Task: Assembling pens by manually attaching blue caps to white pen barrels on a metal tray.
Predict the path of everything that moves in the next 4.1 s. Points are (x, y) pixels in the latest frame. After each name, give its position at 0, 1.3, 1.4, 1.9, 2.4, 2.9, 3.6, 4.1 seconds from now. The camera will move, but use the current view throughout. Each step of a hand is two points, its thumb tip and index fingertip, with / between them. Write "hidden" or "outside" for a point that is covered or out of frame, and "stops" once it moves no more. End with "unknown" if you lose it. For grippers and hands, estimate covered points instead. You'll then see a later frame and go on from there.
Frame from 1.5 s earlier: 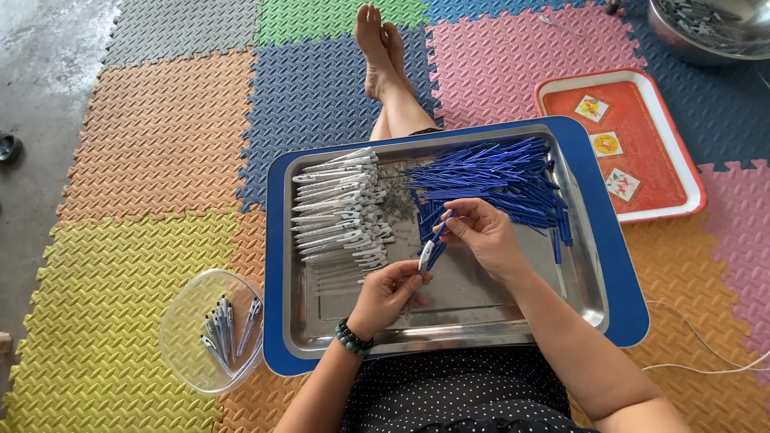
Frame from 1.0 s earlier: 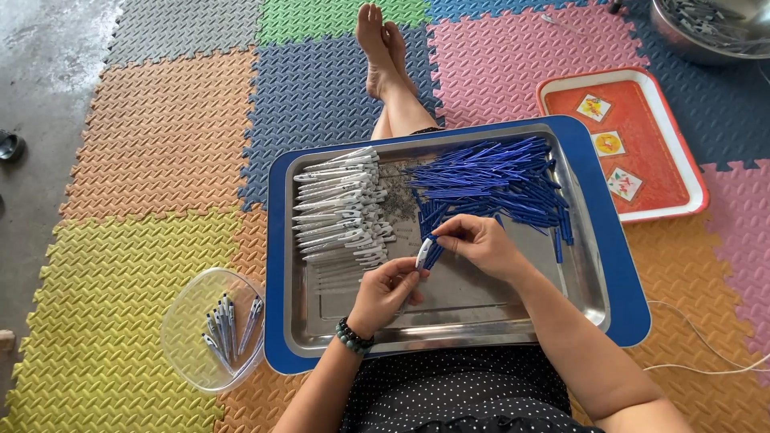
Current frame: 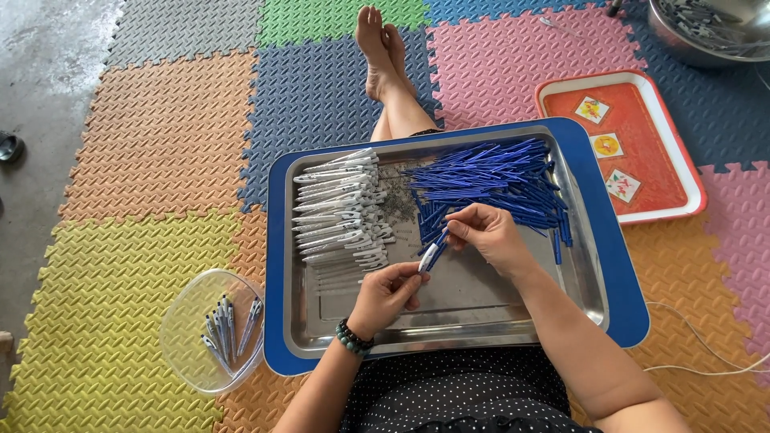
white pen barrel: (426, 260) (426, 261) (426, 261) (422, 259) (203, 291) hidden hidden hidden
white pen barrel: hidden hidden hidden hidden (364, 289) (368, 293) (424, 251) (415, 253)
short blue pen cap: (442, 236) (433, 248) (434, 247) (432, 244) (207, 271) hidden hidden hidden
left hand: (417, 280)/(422, 268) (417, 277)/(421, 267) (415, 277)/(420, 266) (411, 275)/(416, 265) (201, 307)/(188, 296) (357, 297)/(359, 286) (412, 269)/(418, 260) (412, 268)/(411, 256)
right hand: (450, 225)/(447, 219) (438, 242)/(434, 253) (438, 240)/(435, 252) (440, 239)/(428, 238) (416, 253)/(418, 251) (435, 237)/(430, 225) (441, 231)/(442, 224) (460, 213)/(458, 209)

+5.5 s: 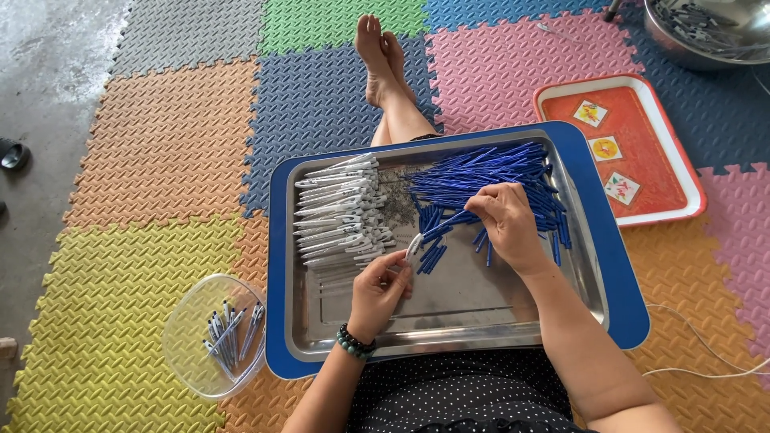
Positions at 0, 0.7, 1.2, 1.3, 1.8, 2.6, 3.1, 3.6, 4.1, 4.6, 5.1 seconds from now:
white pen barrel: (411, 250) (406, 258) (421, 256) (423, 257) (417, 253) (424, 260) (424, 259) (424, 261) hidden hidden hidden
short blue pen cap: hidden (446, 224) (447, 225) (444, 227) (429, 238) (440, 239) (433, 246) (434, 248) hidden hidden hidden
left hand: (408, 270)/(408, 252) (406, 274)/(405, 260) (417, 277)/(415, 262) (416, 278)/(416, 262) (410, 273)/(409, 258) (416, 281)/(415, 267) (417, 280)/(415, 267) (416, 280)/(417, 271) (300, 263)/(295, 251) (254, 289)/(251, 280) (356, 291)/(358, 282)
right hand: (471, 205)/(464, 208) (453, 225)/(452, 221) (452, 226)/(449, 204) (449, 225)/(448, 205) (439, 243)/(434, 237) (448, 230)/(444, 225) (438, 239)/(436, 243) (439, 244)/(432, 244) (415, 248)/(414, 244) (415, 252)/(417, 248) (442, 227)/(439, 221)

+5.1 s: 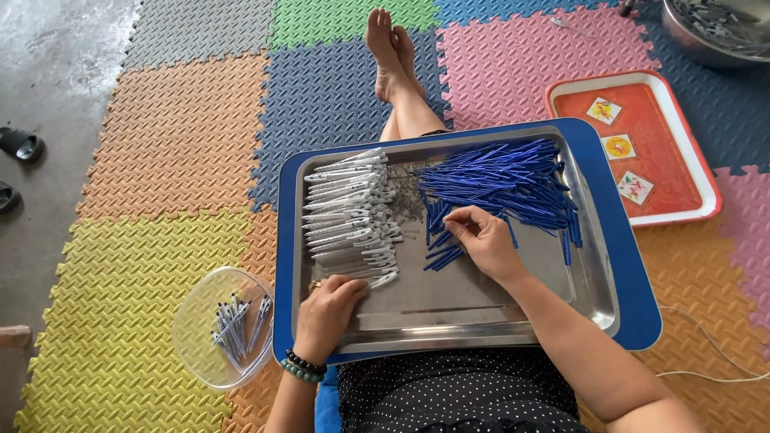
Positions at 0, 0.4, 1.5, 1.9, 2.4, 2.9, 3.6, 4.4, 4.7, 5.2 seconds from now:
white pen barrel: (374, 283) (428, 245) (425, 256) (417, 247) (414, 246) (416, 247) (425, 255) stops
thin blue ink refill: hidden hidden hidden (475, 210) (454, 213) (449, 221) hidden hidden hidden hidden
left hand: (360, 291)/(363, 283) (415, 265)/(424, 253) (417, 271)/(424, 258) (411, 267)/(419, 255) (407, 265)/(414, 253) (410, 266)/(415, 254) (414, 274)/(423, 262) stops
right hand: (447, 227)/(444, 221) (457, 219)/(458, 208) (467, 212)/(467, 209) (481, 207)/(481, 206) (477, 203)/(469, 204) (474, 208)/(465, 209) (463, 218)/(457, 217) (452, 227)/(450, 199) (452, 228)/(454, 206) (451, 226)/(454, 215)

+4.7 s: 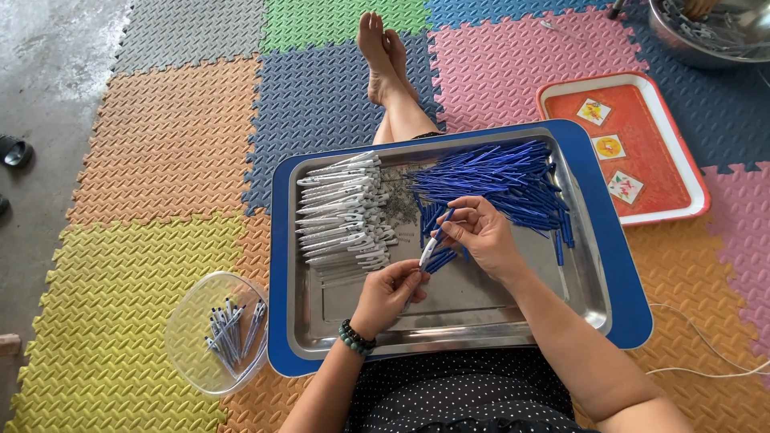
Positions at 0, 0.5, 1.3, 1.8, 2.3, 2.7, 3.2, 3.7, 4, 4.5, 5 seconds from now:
short blue pen cap: (443, 223) (443, 229) (439, 238) stops
right hand: (448, 226)/(451, 204) (447, 224)/(451, 212) (446, 229)/(448, 227) (447, 232)/(443, 235) (448, 227)/(449, 243) (444, 235)/(444, 250) (441, 230)/(448, 253) (442, 232)/(442, 247) (446, 235)/(444, 246) (439, 225)/(451, 249) (440, 224)/(453, 252)

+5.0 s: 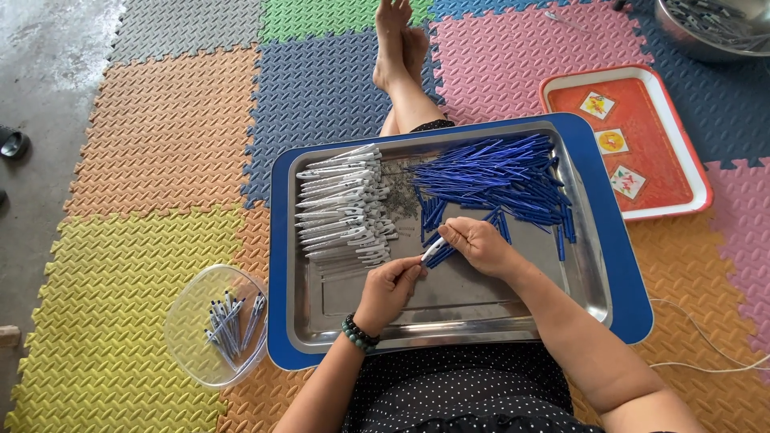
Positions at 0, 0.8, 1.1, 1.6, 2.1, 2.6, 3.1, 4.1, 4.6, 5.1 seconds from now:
white pen barrel: (431, 251) (433, 256) (429, 255) (425, 252) (382, 240) hidden hidden hidden hidden hidden
white pen barrel: hidden hidden hidden hidden hidden hidden hidden hidden (341, 236) (429, 250)
short blue pen cap: (442, 241) (441, 242) (436, 242) (433, 238) (383, 226) hidden hidden hidden hidden hidden
clear plastic container: (218, 327) (218, 327) (218, 327) (218, 327) (218, 327) (218, 327) (217, 341) (258, 348) stops
left hand: (417, 268)/(424, 260) (422, 274)/(429, 264) (419, 275)/(426, 258) (415, 271)/(425, 255) (377, 246)/(389, 241) (276, 254)/(275, 247) (263, 331)/(270, 343) (337, 244)/(335, 222) (335, 245)/(336, 233) (432, 269)/(425, 225)
right hand: (441, 223)/(454, 251) (441, 234)/(445, 239) (440, 236)/(439, 237) (437, 239)/(437, 242) (408, 244)/(404, 236) (419, 250)/(419, 248) (454, 225)/(450, 217) (426, 272)/(425, 271) (431, 261)/(425, 257) (449, 227)/(450, 211)

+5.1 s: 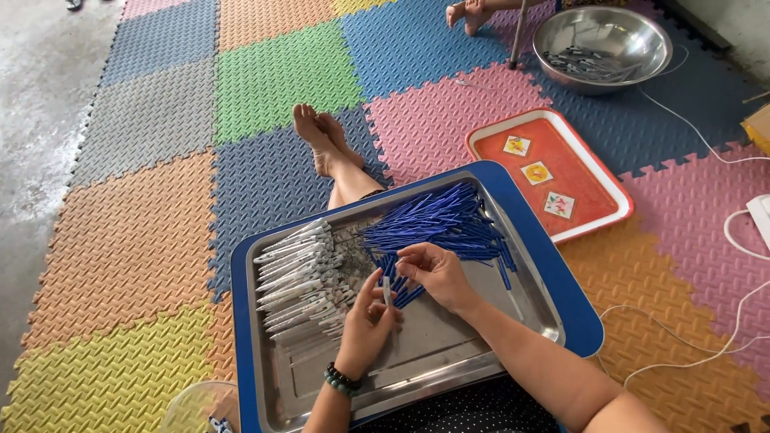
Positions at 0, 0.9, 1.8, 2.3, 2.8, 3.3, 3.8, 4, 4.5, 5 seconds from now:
white pen barrel: (387, 295) (393, 300) (386, 304) (381, 300) (382, 301) (402, 318) (393, 310) (393, 309) (391, 302) (395, 303)
thin blue ink refill: hidden hidden (422, 241) (402, 242) (399, 265) (414, 270) hidden hidden hidden hidden
left hand: (394, 313)/(380, 271) (397, 321)/(393, 288) (391, 316)/(382, 276) (383, 313)/(372, 273) (386, 318)/(376, 278) (400, 331)/(403, 289) (394, 326)/(386, 282) (396, 323)/(386, 281) (395, 319)/(388, 285) (402, 326)/(394, 289)
right hand: (399, 270)/(398, 254) (393, 283)/(394, 280) (428, 247)/(429, 245) (426, 236)/(418, 239) (418, 245)/(413, 248) (420, 245)/(422, 228) (427, 273)/(434, 269) (430, 276)/(433, 269) (431, 280)/(444, 270) (436, 299)/(435, 285)

